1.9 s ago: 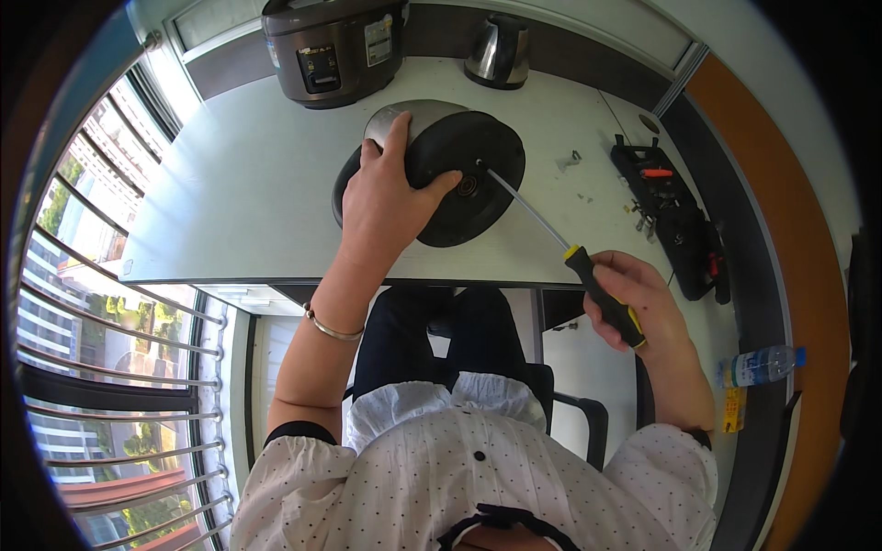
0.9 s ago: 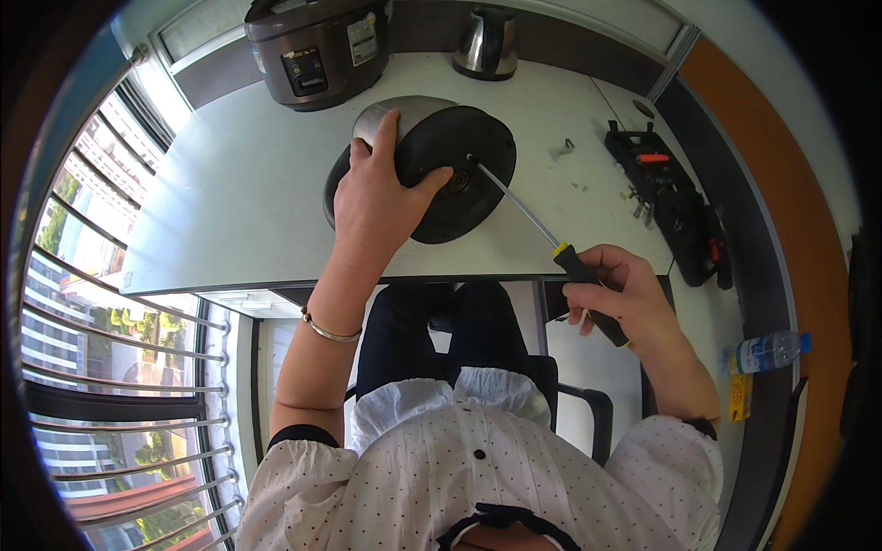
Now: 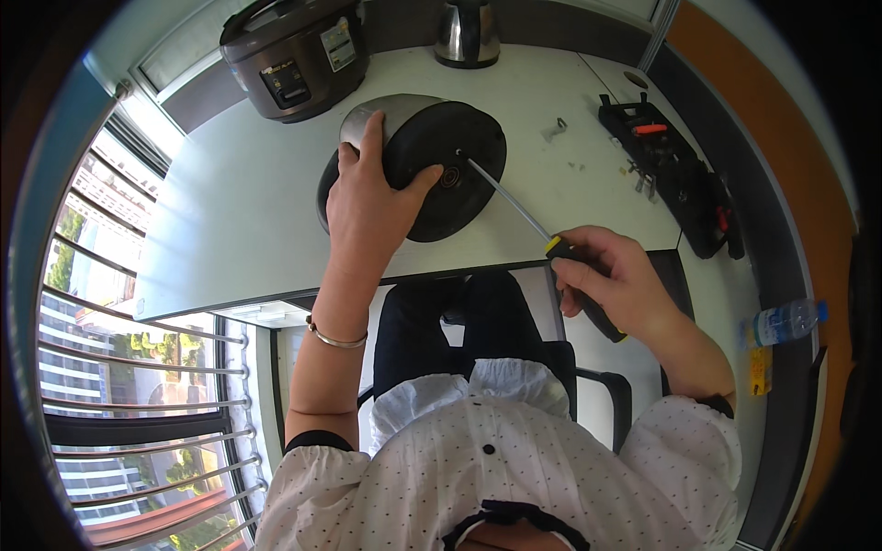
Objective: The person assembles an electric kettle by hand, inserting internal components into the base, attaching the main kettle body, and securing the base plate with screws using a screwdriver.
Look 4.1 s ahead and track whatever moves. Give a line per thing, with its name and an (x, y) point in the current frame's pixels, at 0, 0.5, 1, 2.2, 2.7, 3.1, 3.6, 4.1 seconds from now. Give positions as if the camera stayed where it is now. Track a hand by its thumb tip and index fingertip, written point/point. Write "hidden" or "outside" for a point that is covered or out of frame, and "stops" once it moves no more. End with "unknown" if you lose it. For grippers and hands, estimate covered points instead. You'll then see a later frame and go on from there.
black and yellow screwdriver: (557, 248) (550, 249) (549, 251) (537, 257) (555, 256) (566, 199) (555, 193) (548, 198)
small silver screw: (459, 152) (456, 152) (465, 157) (451, 151) (435, 140) (436, 136) (440, 137) (444, 138)
left hand: (435, 171)/(374, 116) (434, 172)/(370, 116) (437, 176)/(377, 116) (427, 171)/(368, 117) (412, 157)/(358, 112) (413, 153)/(362, 108) unknown
right hand: (557, 265)/(550, 252) (562, 247)/(545, 251) (542, 248)/(528, 258) (548, 237)/(514, 254) (545, 277)/(540, 242) (590, 235)/(575, 198) (584, 238)/(561, 188) (580, 239)/(555, 191)

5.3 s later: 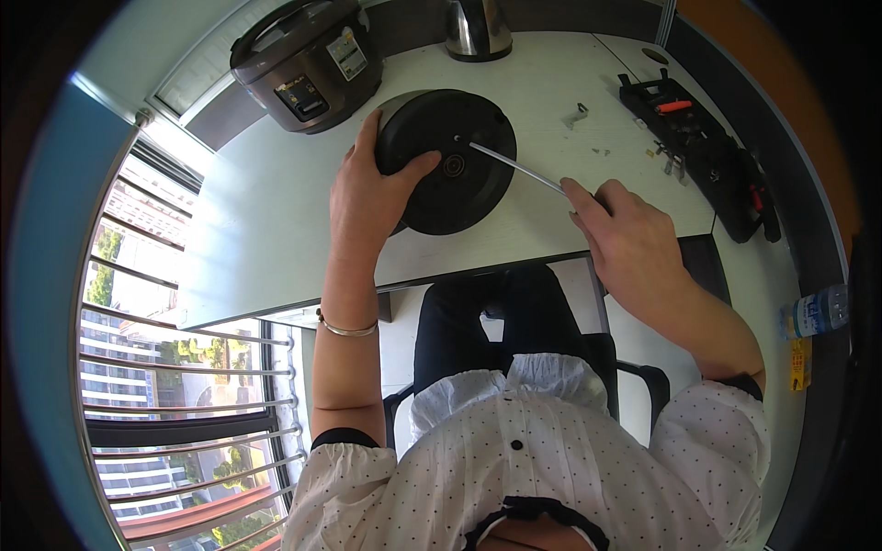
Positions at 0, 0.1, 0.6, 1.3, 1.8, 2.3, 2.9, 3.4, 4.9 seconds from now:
black and yellow screwdriver: (568, 191) (566, 192) (567, 194) (577, 226) (572, 234) (579, 230) (580, 226) (578, 228) (538, 261)
small silver screw: (456, 138) (456, 138) (458, 138) (470, 148) (473, 149) (478, 149) (477, 149) (479, 149) (459, 144)
left hand: (434, 156)/(377, 116) (434, 156)/(377, 115) (436, 158)/(378, 115) (448, 170)/(385, 121) (452, 172)/(388, 122) stops
right hand: (595, 250)/(572, 187) (593, 249)/(572, 186) (595, 244)/(571, 188) (585, 207)/(561, 227) (564, 244)/(562, 248) (576, 222)/(570, 227) (569, 229)/(582, 221) (571, 219)/(563, 230) (529, 230)/(523, 265)

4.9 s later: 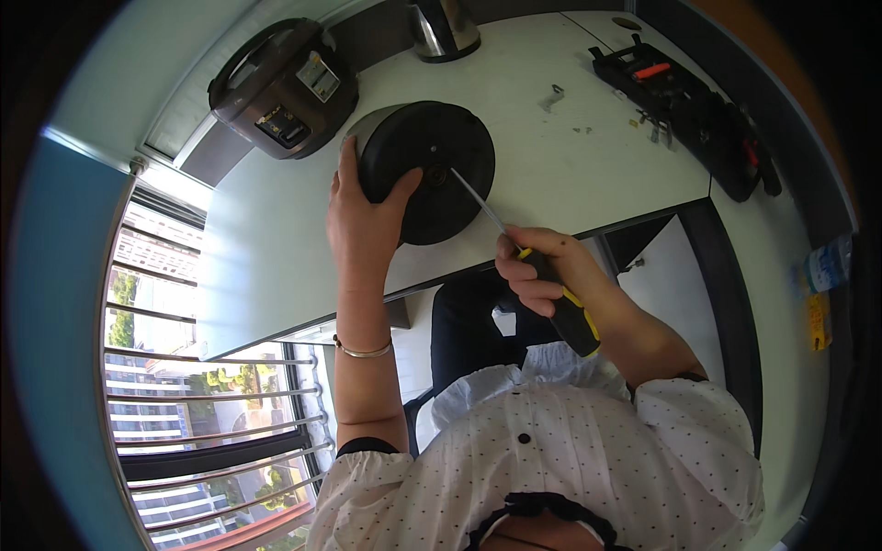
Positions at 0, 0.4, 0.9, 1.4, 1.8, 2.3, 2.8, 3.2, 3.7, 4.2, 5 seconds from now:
steel electric kettle with black base: (422, 171) (409, 169) (393, 170) (399, 176) (402, 177) (409, 180) (407, 180) (405, 182) (403, 181) (400, 177) (392, 163)
black and yellow screwdriver: (524, 253) (572, 214) (538, 156) (530, 146) (529, 155) stops
small silver screw: (433, 149) (409, 144) (385, 147) (395, 157) (401, 160) (424, 173) (437, 164) (416, 171) (403, 170) (398, 158) (386, 134)
small silver screw: hidden hidden hidden hidden hidden hidden hidden (588, 129) (588, 129) (574, 131) (480, 142)
left hand: (415, 176)/(350, 143) (391, 169)/(342, 140) (371, 172)/(334, 147) (377, 182)/(331, 151) (383, 187)/(328, 162) (406, 207)/(333, 175) (412, 233)/(336, 179) (395, 228)/(329, 182) (386, 223)/(324, 183) (380, 215)/(324, 178) (360, 199)/(322, 172)
right hand: (512, 223)/(510, 259) (565, 222)/(572, 228) (531, 173)/(537, 161) (507, 146)/(518, 132) (433, 162)/(434, 116) (451, 167)/(447, 126) (464, 158)/(458, 121) (442, 169)/(447, 129) (593, 123)/(590, 122) (583, 131)/(580, 129) (499, 142)/(501, 133)

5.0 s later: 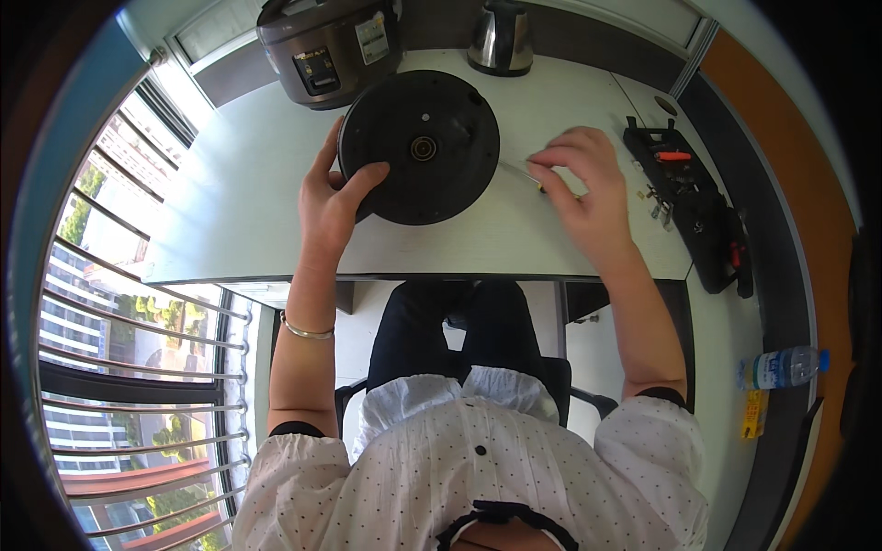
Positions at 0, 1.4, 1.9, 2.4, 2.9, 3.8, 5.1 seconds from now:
black and yellow screwdriver: (539, 183) (539, 183) (539, 183) (539, 183) (551, 189) (592, 176) (567, 221)
small silver screw: (528, 163) (439, 151) (435, 153) (435, 147) (448, 143) (447, 147) (455, 153)
right hand: (534, 168)/(540, 162) (464, 151)/(464, 143) (462, 154)/(463, 145) (467, 161)/(463, 148) (558, 195)/(557, 169) (638, 186)/(636, 180) (582, 265)/(591, 233)

